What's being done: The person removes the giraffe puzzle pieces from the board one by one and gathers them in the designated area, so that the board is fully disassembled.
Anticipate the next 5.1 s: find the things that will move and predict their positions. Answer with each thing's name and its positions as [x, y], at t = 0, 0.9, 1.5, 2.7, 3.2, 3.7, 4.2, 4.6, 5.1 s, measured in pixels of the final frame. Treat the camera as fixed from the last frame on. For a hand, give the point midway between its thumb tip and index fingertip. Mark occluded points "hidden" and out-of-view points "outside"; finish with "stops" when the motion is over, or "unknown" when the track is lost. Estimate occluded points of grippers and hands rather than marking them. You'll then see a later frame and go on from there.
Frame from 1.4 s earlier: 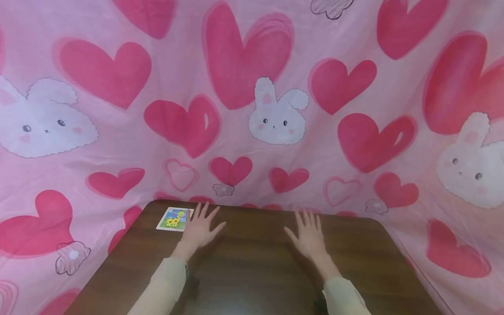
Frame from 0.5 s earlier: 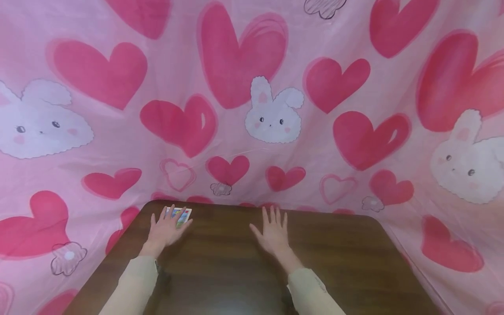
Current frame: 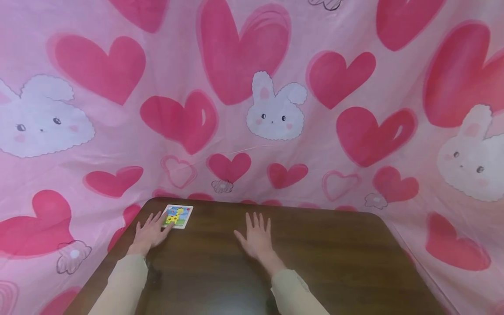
giraffe puzzle board: [176, 216] [180, 222] [185, 227] [201, 235] [207, 237] [213, 239] stops
blue and white puzzle piece: [172, 208] [175, 214] [179, 219] [195, 226] [201, 228] [207, 230] stops
yellow and blue giraffe head puzzle piece: [180, 211] [183, 216] [188, 221] [203, 228] [209, 230] [216, 232] [217, 232] [216, 232] hidden
blue puzzle piece with red spot: [187, 211] [191, 216] [196, 220] [211, 227] [218, 230] [224, 232] [226, 232] hidden hidden
blue, green and yellow puzzle piece: [169, 216] [173, 221] [177, 227] [193, 234] [199, 236] [204, 239] stops
left hand: [167, 220] [170, 230] [174, 235] [191, 241] [196, 243] [200, 248] [202, 251] stops
right hand: [240, 225] [227, 232] [213, 238] [210, 240] [216, 243] [224, 245] [226, 243] [216, 235] [208, 235]

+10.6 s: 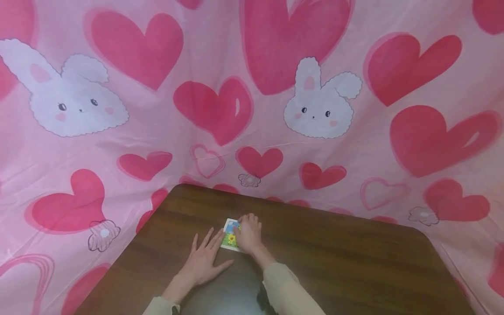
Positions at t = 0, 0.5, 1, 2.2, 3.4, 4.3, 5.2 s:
blue and white puzzle piece: [232, 224] [232, 224] [235, 224] [240, 224] [261, 239] [289, 235] [290, 234]
right hand: [235, 227] [233, 227] [232, 227] [237, 227] [261, 245] [290, 239] [257, 231]

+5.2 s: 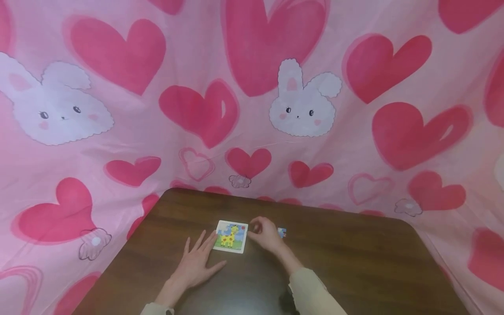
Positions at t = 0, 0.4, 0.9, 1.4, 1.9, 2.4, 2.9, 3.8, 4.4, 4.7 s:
yellow and blue giraffe head puzzle piece: [233, 229] [233, 229] [234, 230] [238, 227] [261, 227] [292, 231] [309, 236] stops
right hand: [249, 231] [237, 232] [232, 233] [237, 231] [263, 232] [294, 236] [313, 240] [290, 230] [249, 231] [241, 234]

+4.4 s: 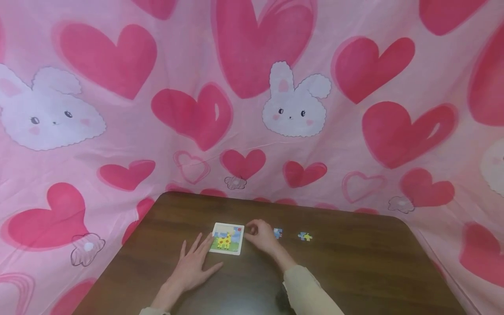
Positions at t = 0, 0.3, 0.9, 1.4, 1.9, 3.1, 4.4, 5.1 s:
blue puzzle piece with red spot: [237, 231] [237, 231] [237, 231] [237, 231] [238, 231] [238, 231] [289, 227] [333, 238]
right hand: [245, 232] [237, 235] [235, 236] [236, 234] [235, 236] [234, 235] [288, 232] [332, 244]

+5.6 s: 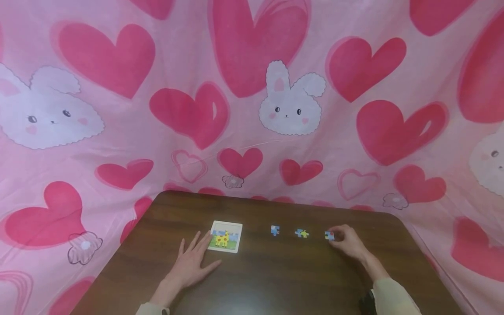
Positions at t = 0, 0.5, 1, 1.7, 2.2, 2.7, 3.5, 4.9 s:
left hand: [215, 250] [215, 251] [213, 259] stops
right hand: [330, 240] [316, 232] [249, 242] [218, 240] stops

